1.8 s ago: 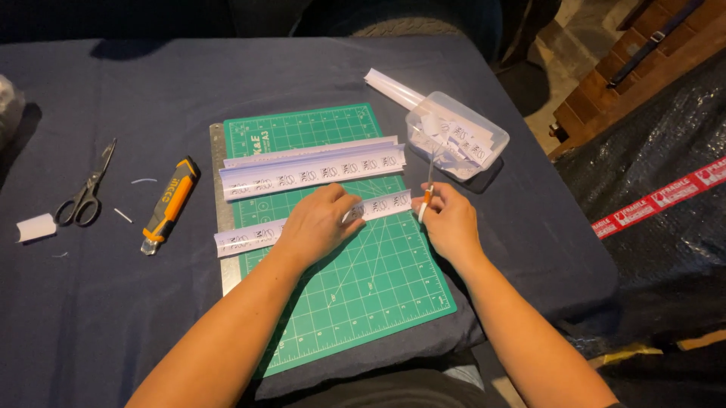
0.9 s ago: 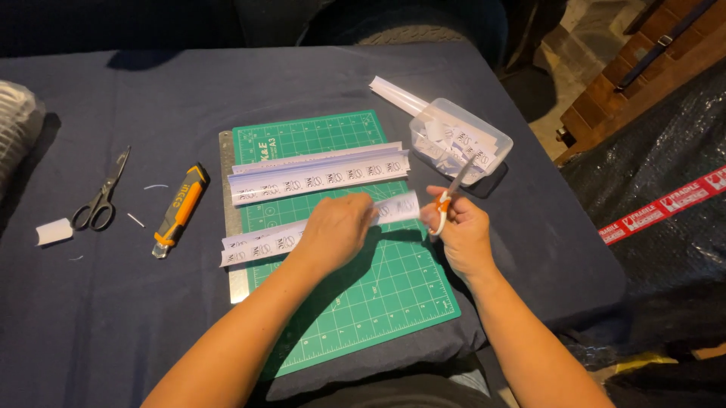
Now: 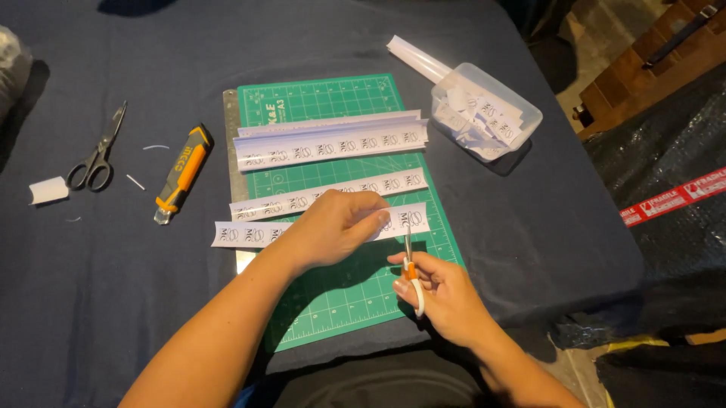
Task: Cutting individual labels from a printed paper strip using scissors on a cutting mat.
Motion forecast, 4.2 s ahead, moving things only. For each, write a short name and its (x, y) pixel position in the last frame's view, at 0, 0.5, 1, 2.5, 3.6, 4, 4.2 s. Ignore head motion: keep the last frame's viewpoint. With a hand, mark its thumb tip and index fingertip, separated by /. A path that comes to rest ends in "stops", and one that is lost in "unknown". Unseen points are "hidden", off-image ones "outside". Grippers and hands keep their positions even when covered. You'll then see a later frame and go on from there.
orange and white scissors: (411, 267) (405, 271) (403, 269) (402, 269) (445, 216) (412, 275) (403, 272)
left hand: (386, 216)/(389, 223) (388, 223)/(389, 233) (386, 219)/(382, 235) (386, 219)/(385, 237) (381, 227)/(375, 226) (380, 217)/(372, 227) (387, 225)/(382, 234)
right hand: (394, 283)/(388, 264) (387, 289)/(382, 267) (387, 286)/(382, 266) (385, 288)/(384, 275) (415, 228)/(427, 207) (396, 291)/(390, 275) (386, 289)/(383, 271)

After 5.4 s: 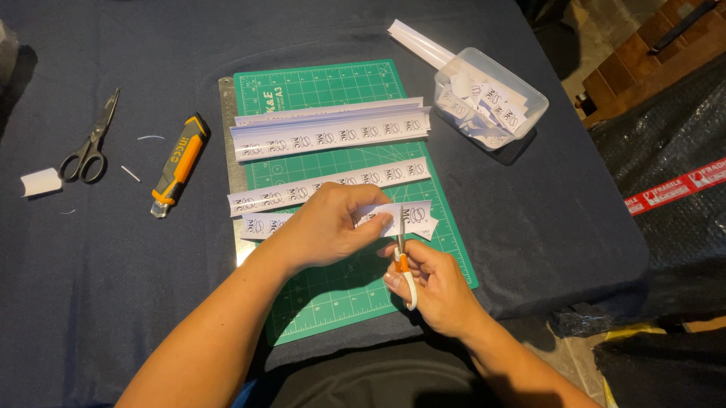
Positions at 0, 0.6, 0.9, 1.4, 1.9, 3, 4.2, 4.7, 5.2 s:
orange and white scissors: (403, 260) (401, 257) (400, 255) (400, 256) (434, 217) (400, 258) (397, 252) (398, 252) (437, 209)
left hand: (389, 218)/(387, 225) (387, 217)/(384, 226) (387, 217)/(385, 224) (387, 217)/(384, 226) (392, 225)/(391, 220) (388, 219)/(383, 224) (381, 204)/(381, 221) (380, 202)/(382, 220) (392, 214)/(383, 215)
right hand: (385, 276)/(382, 262) (382, 276)/(382, 265) (381, 276)/(383, 267) (383, 275)/(384, 269) (403, 230)/(414, 210) (383, 276)/(382, 261) (381, 270)/(381, 255) (379, 269)/(382, 257) (405, 222)/(417, 202)

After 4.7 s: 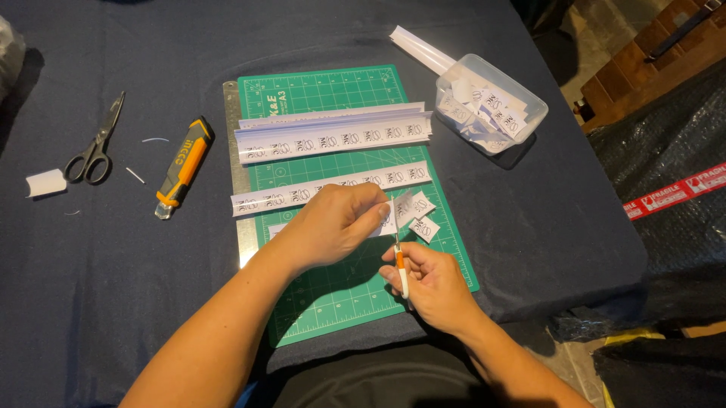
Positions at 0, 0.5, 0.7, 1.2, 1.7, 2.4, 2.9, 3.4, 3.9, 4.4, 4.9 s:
orange and white scissors: (399, 254) (438, 212) (451, 207) (402, 263) (399, 258) (399, 258) (401, 258) (400, 255) (398, 253) (416, 241) (440, 217)
printed label strip: (334, 226) (347, 220) (363, 218) (365, 223) (365, 220) (365, 220) (365, 219) (365, 218) (364, 219) (353, 224) (372, 218)
left hand: (383, 204)/(385, 222) (394, 216)/(385, 217) (380, 211)/(378, 211) (387, 217)/(387, 223) (385, 215)/(385, 223) (385, 215)/(385, 223) (382, 213)/(392, 214) (381, 212)/(392, 214) (381, 211)/(390, 216) (383, 209)/(385, 222) (376, 209)/(378, 212)
right hand: (381, 271)/(384, 259) (407, 224)/(419, 205) (424, 219)/(427, 207) (385, 279)/(383, 263) (382, 274)/(381, 261) (384, 275)/(381, 260) (385, 274)/(382, 255) (382, 272)/(382, 254) (381, 272)/(382, 257) (394, 252)/(396, 243) (419, 228)/(419, 216)

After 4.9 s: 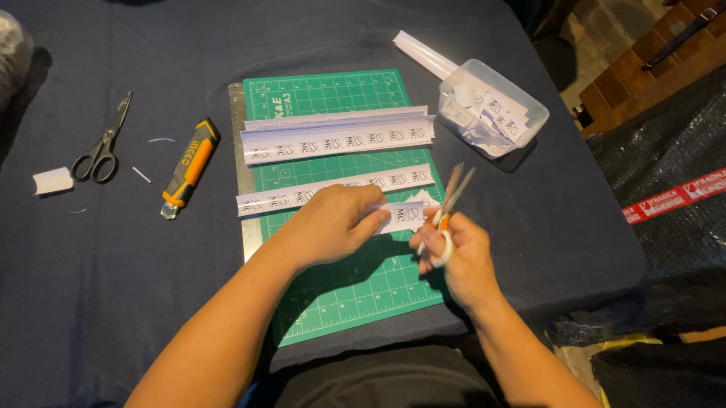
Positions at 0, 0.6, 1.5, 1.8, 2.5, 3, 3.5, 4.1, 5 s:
orange and white scissors: (444, 219) (400, 260) (401, 260) (401, 260) (399, 257) (399, 257) (438, 216) (413, 270) (408, 264)
printed label strip: (377, 220) (384, 224) (386, 224) (386, 224) (383, 223) (366, 224) (374, 227) (387, 221) (390, 226)
left hand: (381, 210)/(383, 213) (389, 211)/(381, 227) (388, 212)/(387, 225) (389, 211)/(387, 224) (386, 208)/(384, 223) (385, 208)/(383, 224) (394, 221)/(388, 231) (387, 221)/(390, 221) (390, 226)/(396, 225)
right hand: (422, 230)/(423, 218) (385, 276)/(382, 255) (385, 276)/(382, 256) (386, 277)/(382, 256) (382, 276)/(384, 260) (382, 275)/(383, 262) (409, 228)/(420, 208) (396, 286)/(394, 262) (391, 279)/(390, 263)

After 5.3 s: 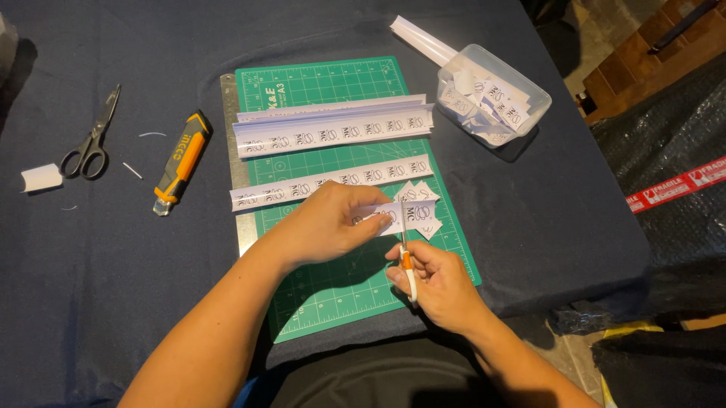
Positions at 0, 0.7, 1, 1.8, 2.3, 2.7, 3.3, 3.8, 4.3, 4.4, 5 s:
orange and white scissors: (406, 255) (406, 254) (436, 219) (402, 246) (401, 244) (400, 244) (399, 242) (398, 241) (398, 243) (413, 240) (497, 218)
printed label strip: (387, 219) (373, 220) (381, 223) (393, 204) (395, 205) (394, 205) (394, 204) (392, 203) (377, 207) (378, 206) hidden
bunch of cut labels: (422, 205) (422, 205) (422, 205) (422, 205) (422, 205) (422, 205) (422, 205) (422, 205) (422, 205) (422, 205) (461, 184)
left hand: (386, 218)/(393, 216) (383, 220)/(390, 218) (387, 222)/(396, 218) (381, 203)/(385, 206) (389, 206)/(391, 213) (387, 206)/(390, 214) (385, 205)/(389, 211) (382, 204)/(388, 209) (379, 207)/(387, 213) (377, 208)/(382, 213) (440, 231)/(439, 191)
right hand: (389, 272)/(389, 258) (388, 271)/(390, 261) (407, 233)/(411, 217) (384, 263)/(383, 240) (384, 260)/(384, 242) (382, 261)/(382, 244) (381, 260)/(383, 245) (380, 259)/(383, 248) (381, 260)/(384, 251) (395, 254)/(397, 243) (478, 222)/(477, 216)

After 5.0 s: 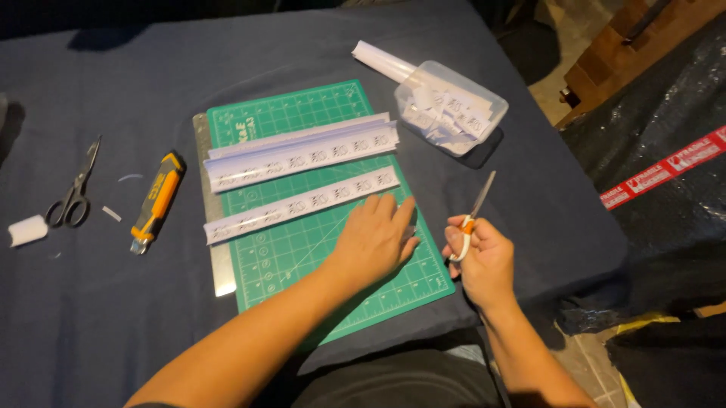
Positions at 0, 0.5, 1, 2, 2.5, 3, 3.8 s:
orange and white scissors: (468, 223) (463, 224) (470, 223) (463, 216) (464, 216) (453, 197) (423, 202)
printed label strip: (303, 205) (303, 205) (303, 205) (293, 217) (288, 213) (305, 218) (270, 226)
bunch of cut labels: (384, 203) (409, 185) hidden hidden hidden hidden hidden
left hand: (415, 241)/(409, 202) (401, 200)/(401, 195) (482, 94)/(477, 72) (334, 192)/(333, 195) (342, 199)/(335, 192) (357, 212)/(354, 205) (350, 210)/(348, 213)
right hand: (449, 228)/(450, 222) (444, 230)/(445, 224) (451, 228)/(447, 225) (444, 222)/(445, 213) (444, 224)/(447, 213) (428, 206)/(437, 191) (393, 212)/(408, 191)

